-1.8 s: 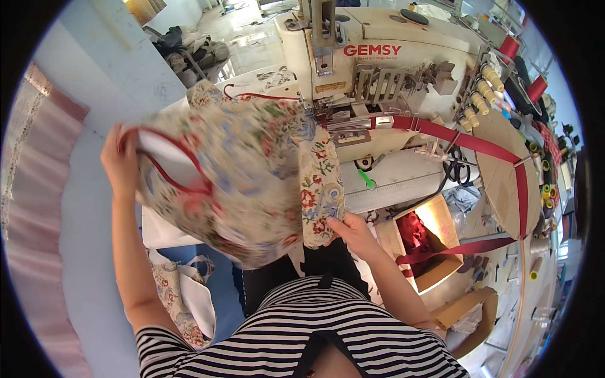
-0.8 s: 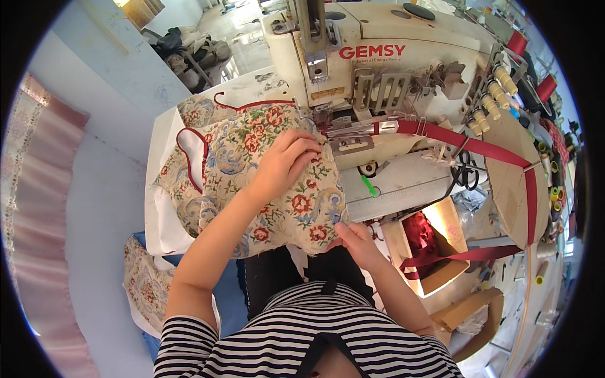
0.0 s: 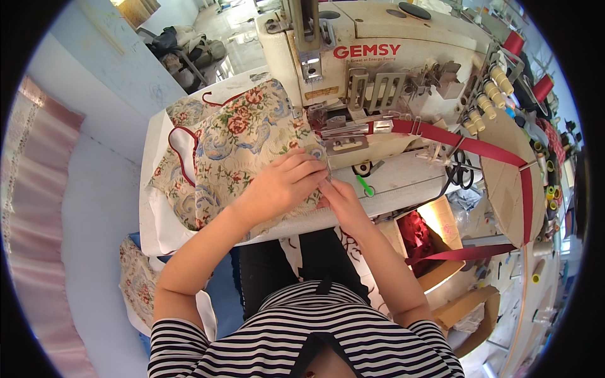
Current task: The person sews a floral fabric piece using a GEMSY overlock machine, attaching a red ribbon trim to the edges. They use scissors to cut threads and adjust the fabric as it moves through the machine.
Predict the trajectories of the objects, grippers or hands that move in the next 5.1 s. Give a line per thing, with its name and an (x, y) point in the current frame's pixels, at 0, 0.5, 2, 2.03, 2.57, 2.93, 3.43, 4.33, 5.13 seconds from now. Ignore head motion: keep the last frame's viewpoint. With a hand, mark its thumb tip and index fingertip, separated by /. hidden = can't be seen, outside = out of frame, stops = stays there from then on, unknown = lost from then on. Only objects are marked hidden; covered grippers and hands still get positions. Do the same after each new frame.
floral fabric piece with red trim: (236, 156) (233, 153) (233, 158) (234, 158) (231, 163) (231, 169) (235, 179) (258, 198) (259, 195)
left hand: (311, 186)/(324, 172) (299, 168)/(318, 153) (297, 155)/(318, 143) (297, 155)/(318, 143) (299, 157)/(323, 143) (298, 156)/(322, 143) (298, 158)/(325, 143) (279, 134)/(296, 122) (284, 87)/(277, 78)
right hand: (322, 179)/(309, 188) (313, 166)/(303, 172) (269, 204)/(266, 214) (269, 204)/(264, 211) (281, 213)/(272, 212) (297, 217)/(287, 219) (325, 209)/(312, 205) (332, 235)/(320, 234) (335, 245)/(321, 242)

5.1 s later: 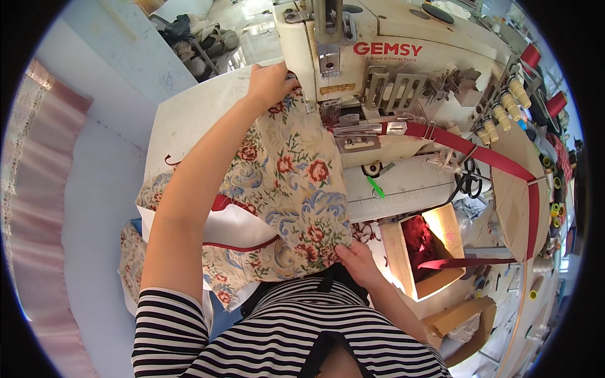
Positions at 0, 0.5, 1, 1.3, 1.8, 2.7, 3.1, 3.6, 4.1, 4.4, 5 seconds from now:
floral fabric piece with red trim: (265, 189) (263, 178) (231, 175) (234, 175) (242, 168) (235, 167) (243, 170) (247, 172) (283, 164) (288, 169) (259, 177)
left hand: (296, 81)/(290, 71) (277, 67)/(271, 50) (309, 155)/(313, 140) (312, 165)/(321, 149) (311, 173)/(333, 157) (304, 155)/(328, 140) (305, 153)/(329, 140) (303, 172)/(325, 160) (263, 178)/(252, 150) (262, 150)/(252, 129) (292, 209)/(294, 209)
right hand: (338, 245)/(325, 241) (336, 212)/(322, 211) (337, 177)/(322, 178) (329, 177)/(316, 179) (335, 168)/(317, 177) (296, 215)/(285, 220) (323, 222)/(317, 226) (335, 198)/(331, 208) (337, 219)/(327, 227) (341, 211)/(335, 222) (336, 186)/(332, 193)

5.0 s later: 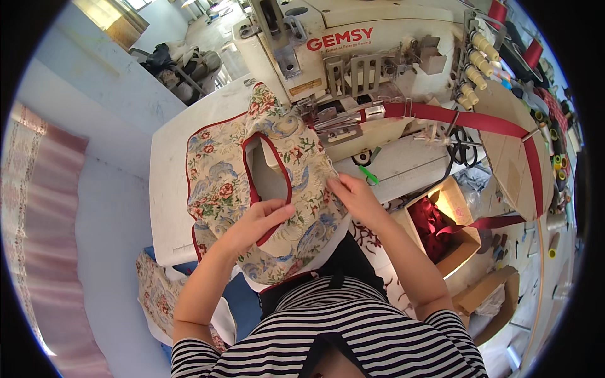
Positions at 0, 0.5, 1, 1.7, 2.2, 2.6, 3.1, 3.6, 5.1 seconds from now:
floral fabric piece with red trim: (255, 184) (270, 185) (261, 180) (277, 193) (265, 195) (248, 193) (253, 190) (255, 187) (248, 196)
red ribbon trim: (467, 119) (467, 119) (467, 119) (467, 119) (475, 117) (456, 144) (467, 148) stops
left hand: (290, 209)/(294, 209) (271, 184)/(279, 174) (251, 133)/(260, 125) (224, 238)/(213, 227) (182, 234)/(171, 221) (240, 251)/(239, 249) (247, 220)/(255, 236) (241, 222)/(248, 241) (222, 161)/(234, 180)
right hand: (330, 181)/(328, 188) (345, 197)/(340, 189) (346, 188)/(344, 179) (353, 250)/(347, 248) (513, 143)/(513, 128) (469, 156)/(465, 145) (338, 212)/(339, 217) (355, 205)/(352, 215) (361, 175)/(353, 181)

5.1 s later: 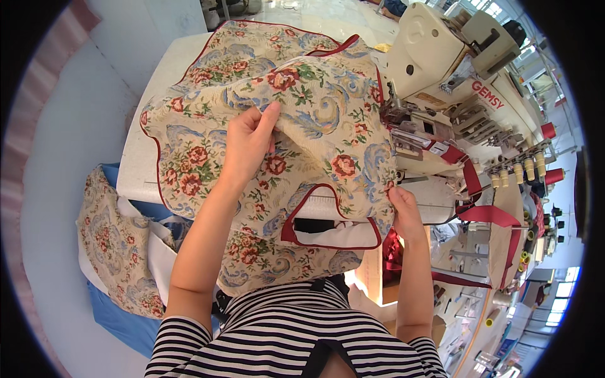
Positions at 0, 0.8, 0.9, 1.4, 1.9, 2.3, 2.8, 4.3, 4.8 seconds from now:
floral fabric piece with red trim: (274, 156) (285, 139) (283, 141) (291, 138) (304, 143) (315, 151) (324, 159) (312, 142) (293, 139)
left hand: (275, 104)/(273, 132) (340, 196)/(342, 181) (339, 196)/(339, 184) (336, 189)/(338, 185) (333, 186)/(333, 183) (326, 186)/(328, 180) (329, 186)/(331, 178) (343, 185)/(341, 180) (346, 166)/(342, 171)
right hand: (391, 190)/(378, 190) (378, 196)/(363, 196) (375, 195)/(362, 196) (375, 194)/(360, 200) (374, 193)/(357, 200) (375, 193)/(356, 200) (375, 192)/(355, 198) (379, 188)/(360, 192) (380, 174)/(363, 176)

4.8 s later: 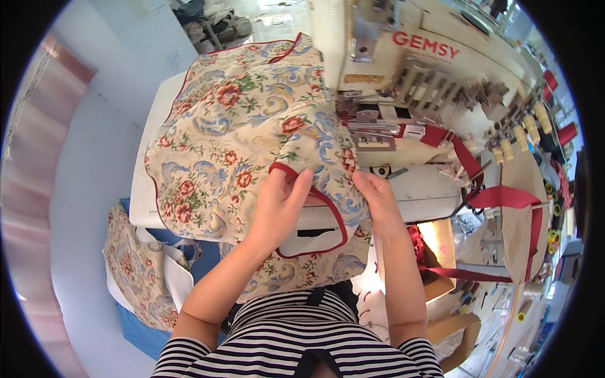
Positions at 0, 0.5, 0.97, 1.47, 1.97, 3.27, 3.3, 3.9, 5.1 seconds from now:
floral fabric piece with red trim: (255, 156) (242, 173) (257, 164) (252, 167) (262, 167) (251, 172) (256, 174) (237, 183) (243, 180)
left hand: (307, 173)/(308, 178) (308, 165)/(307, 162) (314, 175)/(307, 154) (310, 164)/(299, 141) (292, 213)/(285, 218) (182, 211)/(184, 212) (171, 217)/(174, 219) (321, 191)/(345, 170) (310, 144)/(343, 137)
right hand: (356, 173)/(341, 179) (359, 179)/(345, 183) (351, 194)/(340, 201) (349, 200)/(337, 206) (348, 227)/(335, 222) (339, 190)/(326, 176) (339, 191)/(327, 177) (337, 187)/(318, 183) (289, 180)/(280, 169)

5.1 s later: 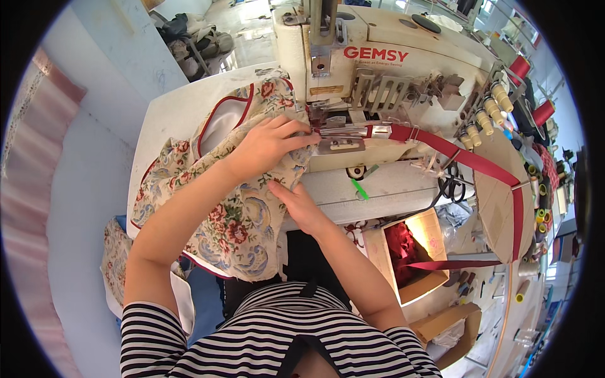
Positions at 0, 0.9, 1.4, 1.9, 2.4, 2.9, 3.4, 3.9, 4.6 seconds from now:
floral fabric piece with red trim: (232, 184) (236, 171) (239, 192) (247, 187) (245, 178) (242, 171) (245, 163) (243, 165) (232, 161)
left hand: (289, 149)/(317, 140) (288, 151)/(323, 135) (285, 149)/(317, 139) (305, 111)/(296, 96) (290, 101)/(298, 90) (290, 86)/(289, 77) (287, 72)/(281, 63) (279, 99)/(282, 98) (298, 181)/(320, 165)
right hand: (272, 182)/(264, 174) (308, 185)/(296, 187) (326, 227)/(313, 232) (320, 276)/(312, 271) (320, 268)/(314, 266) (319, 246)/(312, 251) (318, 219)/(309, 226) (314, 194)/(304, 201) (313, 193)/(302, 204)

